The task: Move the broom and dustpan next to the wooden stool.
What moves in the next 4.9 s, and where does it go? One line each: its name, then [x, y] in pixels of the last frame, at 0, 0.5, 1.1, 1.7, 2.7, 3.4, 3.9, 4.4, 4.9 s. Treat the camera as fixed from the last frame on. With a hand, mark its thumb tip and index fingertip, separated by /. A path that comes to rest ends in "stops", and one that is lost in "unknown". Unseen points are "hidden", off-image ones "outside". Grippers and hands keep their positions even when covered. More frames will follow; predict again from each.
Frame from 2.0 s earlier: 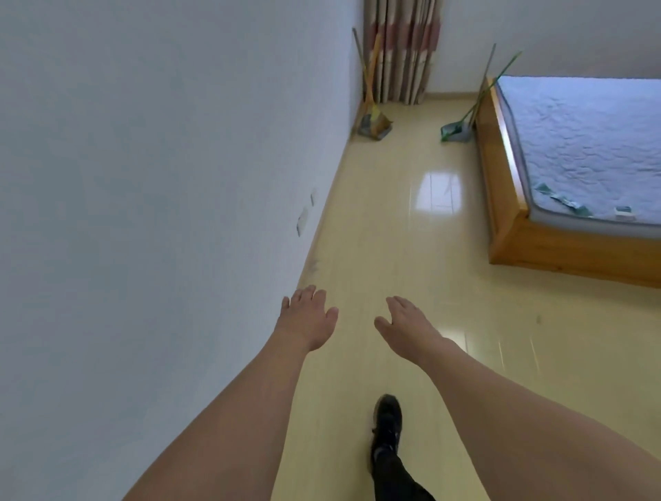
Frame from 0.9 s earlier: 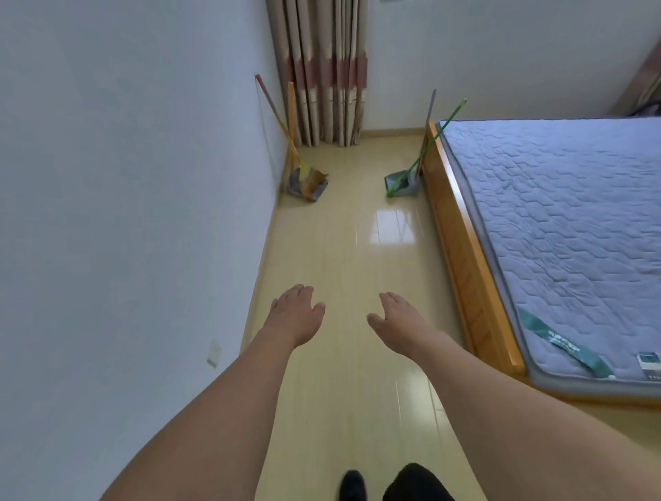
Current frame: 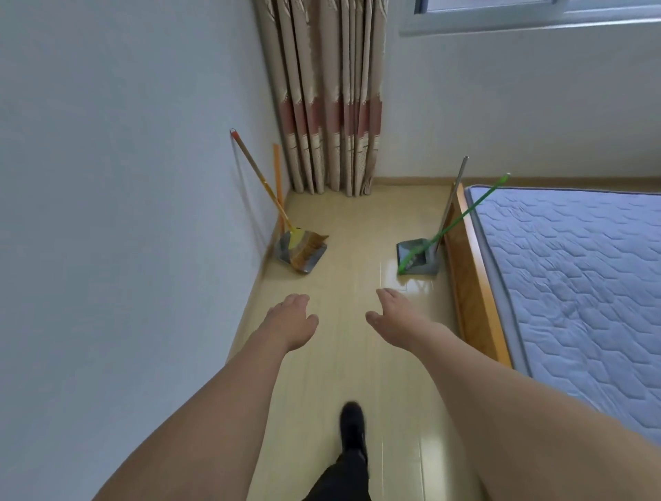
yellow broom with red-tipped handle: [281, 210] [281, 210] [281, 210] [281, 210] [282, 214] [294, 226] [301, 272] [294, 370] outside
metal dustpan with wooden handle: [299, 251] [299, 251] [299, 251] [299, 251] [280, 151] [288, 151] [303, 179] [296, 251] [233, 405]
left hand: [314, 314]/[306, 295] [321, 185]/[316, 184] [301, 135]/[296, 138] [256, 133]/[259, 136] [265, 153]/[267, 150] [276, 159]/[273, 160] [287, 191]/[284, 195] [272, 277]/[270, 282] outside
right hand: [370, 310]/[380, 292] [358, 182]/[364, 179] [329, 130]/[331, 127] [291, 120]/[285, 119] [276, 148]/[268, 154] [270, 149]/[267, 154] [270, 180]/[268, 175] [243, 258]/[240, 256] [122, 470]/[118, 464]

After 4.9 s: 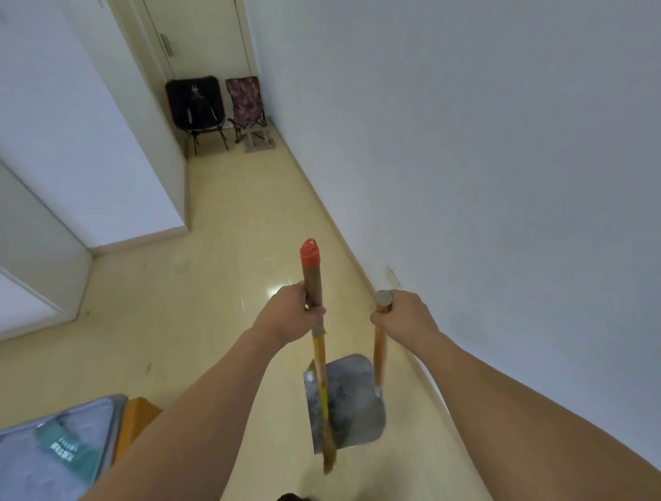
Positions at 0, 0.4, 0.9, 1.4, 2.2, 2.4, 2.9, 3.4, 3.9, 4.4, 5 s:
yellow broom with red-tipped handle: [320, 362] [278, 263] [253, 188] [242, 135] [225, 92] [224, 83] [222, 72] [229, 66] [239, 77] [245, 77] [258, 72]
metal dustpan with wooden handle: [349, 401] [320, 329] [291, 260] [277, 208] [258, 166] [254, 156] [253, 139] [257, 134] [263, 140] stops
left hand: [321, 307]/[317, 307] [268, 207]/[267, 207] [246, 139]/[245, 139] [235, 95]/[234, 95] [222, 64]/[221, 63] [221, 57]/[221, 56] [220, 52]/[219, 50] [228, 51]/[228, 52] [237, 66]/[238, 67] [246, 70]/[244, 70] [267, 67]/[267, 69]
right hand: [377, 317]/[382, 317] [308, 214]/[311, 210] [275, 147]/[277, 144] [261, 101]/[262, 99] [239, 70]/[239, 68] [237, 63]/[238, 62] [237, 57]/[237, 56] [243, 59]/[244, 57] [251, 73]/[251, 71] [251, 75]/[252, 75] [260, 75]/[267, 78]

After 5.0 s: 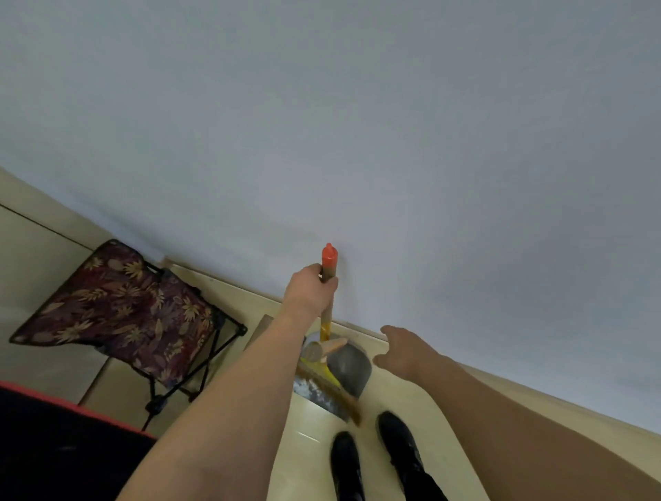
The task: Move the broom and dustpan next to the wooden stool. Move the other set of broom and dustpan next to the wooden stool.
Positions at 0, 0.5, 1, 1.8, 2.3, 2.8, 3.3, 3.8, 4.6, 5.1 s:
yellow broom with red-tipped handle: [325, 334] [324, 330] [306, 320] stops
left hand: [334, 278]/[328, 282] [340, 296]/[330, 291] [526, 361]/[504, 337] outside unknown
right hand: [373, 353]/[380, 326] [400, 346]/[411, 311] [623, 448]/[622, 411] outside unknown

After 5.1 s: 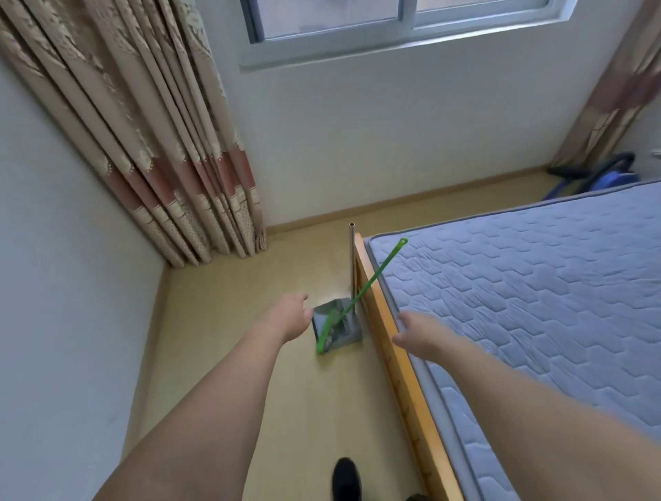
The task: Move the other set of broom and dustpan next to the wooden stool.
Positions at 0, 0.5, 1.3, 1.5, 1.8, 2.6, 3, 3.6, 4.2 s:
green broom: [357, 297] [357, 297] [332, 303] [335, 302] [335, 305] [236, 415] outside outside hidden
grey plastic dustpan with metal handle: [339, 323] [339, 323] [339, 323] [351, 319] [351, 326] [254, 390] outside outside hidden
left hand: [309, 308]/[305, 297] [392, 224]/[388, 218] [335, 236]/[340, 231] [333, 233]/[336, 230] [325, 236]/[329, 233] [168, 398]/[167, 395] outside unknown
right hand: [395, 336]/[399, 319] [427, 258]/[429, 252] [370, 229]/[373, 223] [352, 235]/[358, 233] [363, 250]/[363, 255] [223, 328]/[228, 324] outside unknown

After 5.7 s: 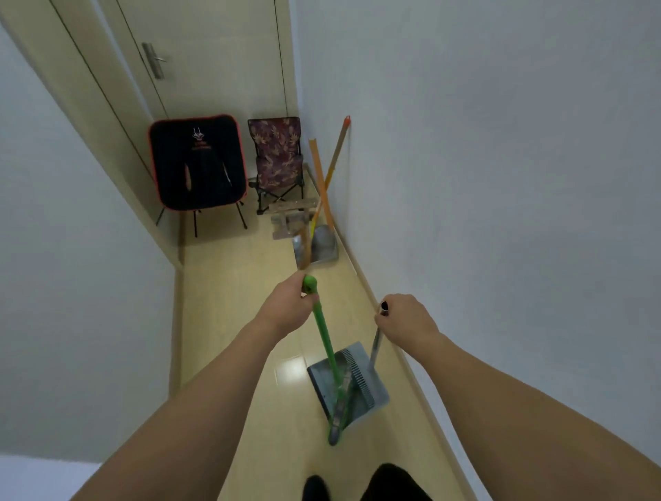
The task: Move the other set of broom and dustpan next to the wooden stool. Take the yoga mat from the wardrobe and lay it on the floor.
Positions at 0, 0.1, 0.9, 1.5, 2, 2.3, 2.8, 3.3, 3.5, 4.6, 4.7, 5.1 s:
green broom: [330, 357] [326, 326] [315, 187] [324, 194] [329, 191] [336, 191] [348, 194] stops
grey plastic dustpan with metal handle: [350, 385] [343, 347] [324, 194] [329, 183] [334, 185] [342, 294] stops
left hand: [315, 294]/[313, 289] [314, 267]/[311, 265] [309, 160]/[309, 158] [321, 171]/[320, 170] [329, 168]/[329, 167] [345, 168]/[342, 168] [364, 169]/[361, 170] [366, 167]/[358, 169] [365, 163]/[356, 166] [258, 176]/[248, 178] [247, 186]/[236, 189] [199, 264]/[182, 275]
right hand: [385, 315]/[390, 322] [376, 290]/[380, 298] [346, 176]/[347, 181] [342, 184]/[343, 179] [349, 180]/[350, 183] [353, 177]/[358, 182] [361, 186]/[363, 191] [360, 184]/[364, 189] [359, 180]/[363, 185] [290, 174]/[291, 177] [280, 179]/[280, 182] [234, 235]/[226, 237]

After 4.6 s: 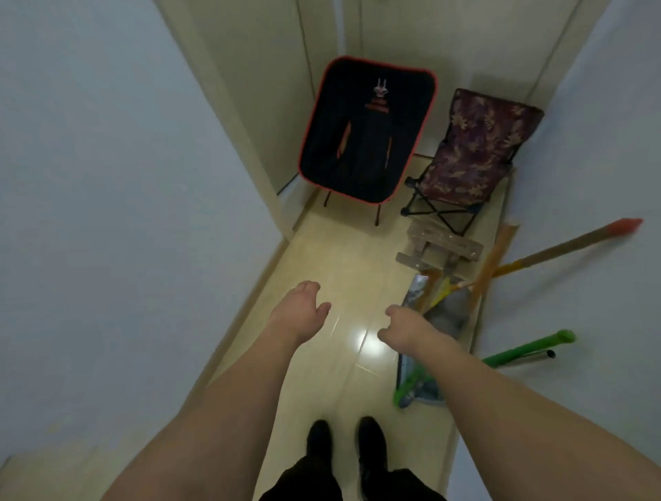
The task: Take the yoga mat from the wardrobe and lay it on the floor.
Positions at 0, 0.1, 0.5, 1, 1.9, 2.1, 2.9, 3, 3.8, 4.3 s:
left hand: [326, 301]/[316, 285] [296, 316]/[285, 300] [119, 474]/[106, 458] outside outside outside outside outside outside outside
right hand: [380, 330]/[387, 319] [354, 334]/[362, 318] [201, 437]/[207, 408] outside outside outside outside outside outside outside

